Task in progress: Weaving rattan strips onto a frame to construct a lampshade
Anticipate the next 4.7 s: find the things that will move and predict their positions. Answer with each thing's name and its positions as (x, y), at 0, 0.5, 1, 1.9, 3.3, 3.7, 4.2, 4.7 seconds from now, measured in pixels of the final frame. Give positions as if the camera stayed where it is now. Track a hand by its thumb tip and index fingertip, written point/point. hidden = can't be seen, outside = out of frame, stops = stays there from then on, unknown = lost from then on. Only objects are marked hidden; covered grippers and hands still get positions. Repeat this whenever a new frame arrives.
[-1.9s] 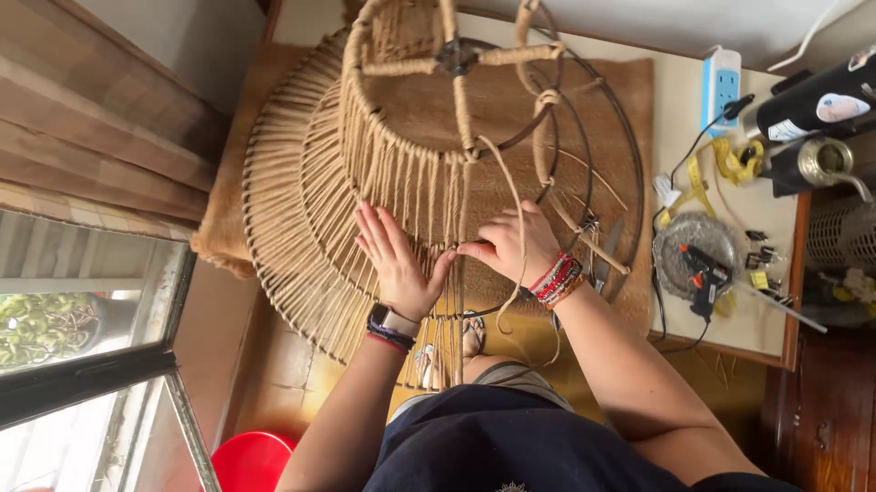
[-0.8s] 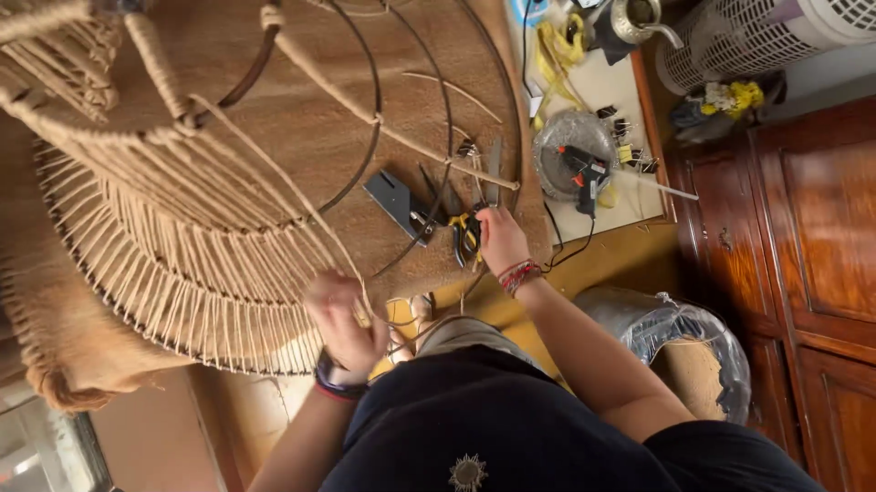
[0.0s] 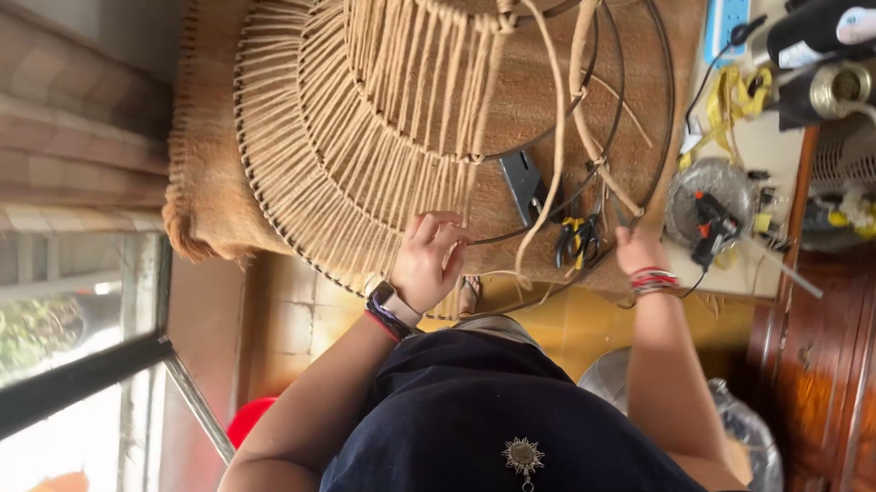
table knife with dark handle: (624, 235) (596, 314) (450, 235) (450, 208) (448, 213) (439, 223) stops
left hand: (461, 245)/(466, 242) (376, 201)/(388, 198) (405, 91)/(404, 51) (442, 26)/outside stops
right hand: (618, 232)/(625, 245) (564, 317)/(566, 305) (444, 222)/(449, 234) (442, 187)/(455, 196) (444, 190)/(455, 190) (430, 214)/(440, 219) (434, 218)/(443, 216) (426, 215)/(447, 207)

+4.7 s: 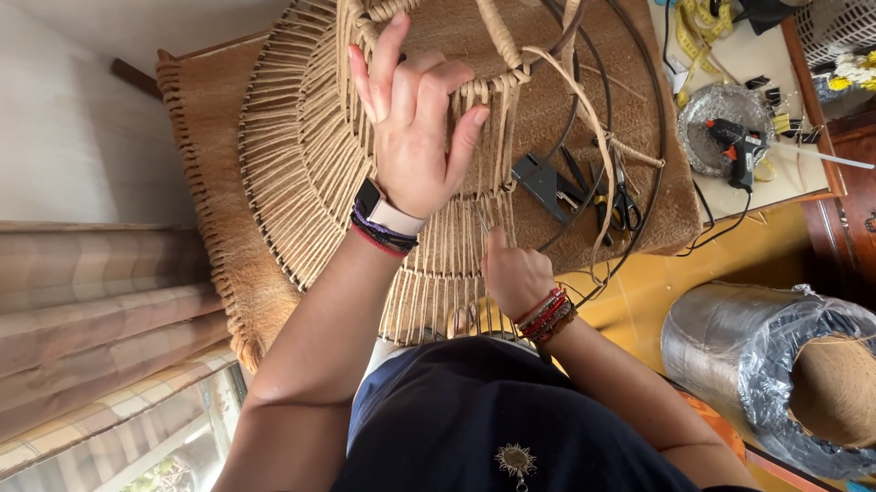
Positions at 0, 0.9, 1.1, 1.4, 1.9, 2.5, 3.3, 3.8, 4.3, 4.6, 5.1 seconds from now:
table knife with dark handle: (498, 257) (496, 243) (495, 251) (493, 250) (498, 255) (502, 255) (512, 263) (512, 254) (515, 251) (522, 250) (511, 261)
left hand: (477, 111)/(468, 77) (478, 110)/(469, 81) (477, 110)/(465, 83) (475, 110)/(467, 79) (479, 114)/(469, 79) (444, 195)/(436, 171) (467, 209)/(453, 197) (479, 203)/(459, 191) (478, 200)/(459, 190) (467, 207)/(455, 193) (473, 205)/(452, 203)
right hand: (481, 256)/(495, 239) (482, 232)/(493, 225) (476, 236)/(485, 232) (474, 232)/(483, 230) (484, 244)/(493, 238) (486, 247)/(495, 235) (490, 256)/(496, 244) (494, 243)/(498, 230) (495, 240)/(499, 222) (500, 240)/(504, 228) (494, 251)/(499, 240)

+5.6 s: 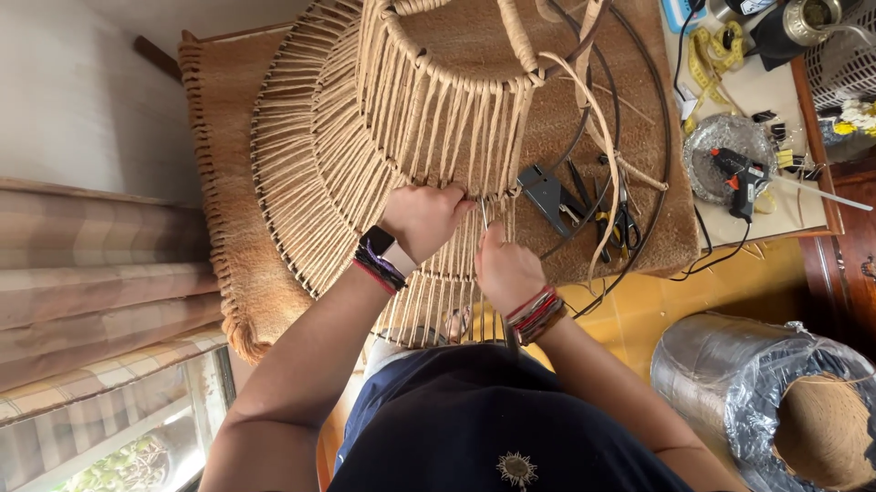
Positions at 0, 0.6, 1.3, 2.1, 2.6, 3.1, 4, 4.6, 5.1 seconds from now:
table knife with dark handle: (495, 265) (514, 269) (510, 196) (498, 191) (496, 187) (502, 190) (524, 197) (519, 206) (490, 199)
left hand: (471, 210)/(463, 200) (481, 208)/(456, 209) (491, 96)/(491, 93) (477, 95)/(489, 84) (479, 92)/(488, 94) (477, 94)/(491, 94) (479, 92)/(490, 89) (517, 98)/(499, 93) (472, 103)/(474, 85)
right hand: (479, 253)/(491, 240) (494, 265)/(499, 255) (495, 183)/(499, 184) (483, 174)/(502, 153) (492, 165)/(503, 146) (500, 165)/(507, 152) (505, 178)/(510, 161) (508, 188)/(504, 197) (483, 180)/(478, 182)

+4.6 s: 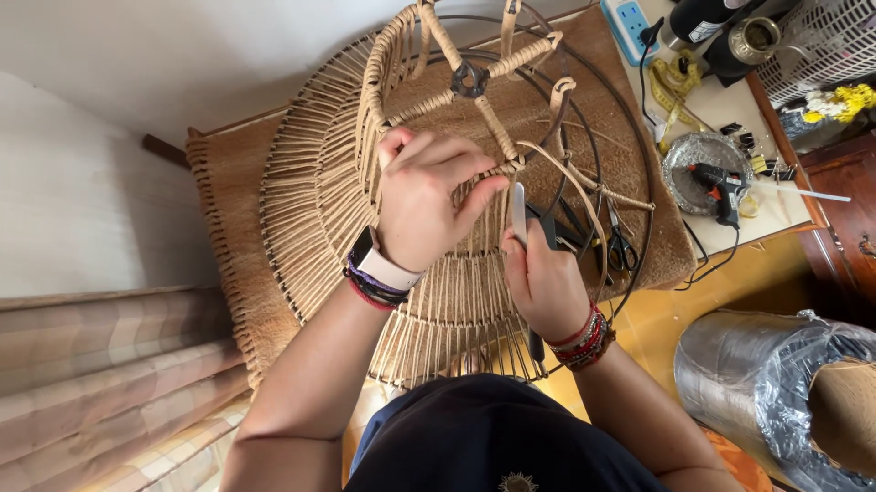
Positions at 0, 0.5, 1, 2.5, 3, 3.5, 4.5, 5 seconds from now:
table knife with dark handle: (524, 257) (497, 255) (487, 256) (474, 246) (478, 244) (479, 247) (514, 246) (512, 246)
left hand: (510, 175)/(493, 171) (471, 182)/(471, 167) (476, 183)/(472, 174) (472, 175)/(462, 173) (472, 176)/(473, 172) (470, 179)/(476, 180) (478, 179)/(471, 175) (474, 177)/(467, 183)
right hand: (512, 243)/(509, 250) (488, 239)/(483, 240) (477, 236)/(480, 230) (476, 222)/(468, 257) (476, 226)/(468, 262) (477, 225)/(466, 257) (511, 212)/(514, 261) (509, 217)/(508, 264)

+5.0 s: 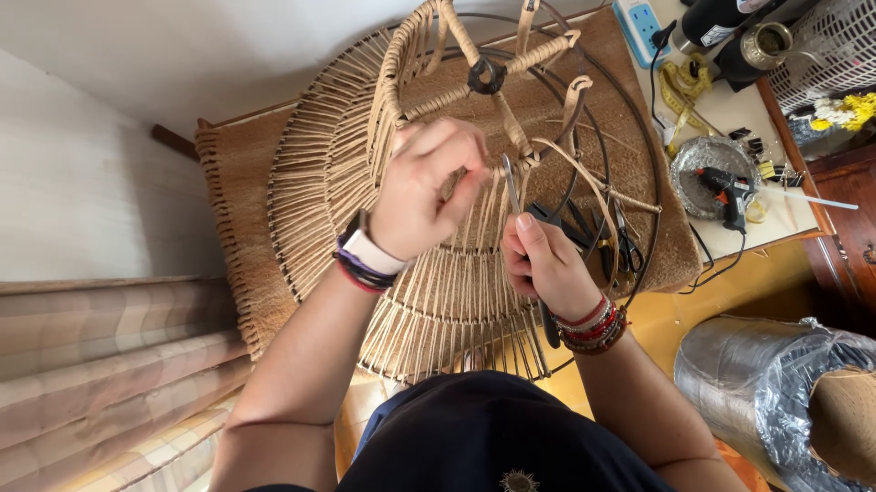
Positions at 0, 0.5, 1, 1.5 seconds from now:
table knife with dark handle: (526, 243) (514, 248) (506, 249) (497, 254)
left hand: (492, 172)/(486, 178) (487, 177)/(480, 169) (494, 179)/(484, 170) (481, 192)/(477, 167)
right hand: (524, 214)/(521, 261) (516, 216)/(504, 264) (509, 211)/(503, 265) (496, 226)/(494, 274)

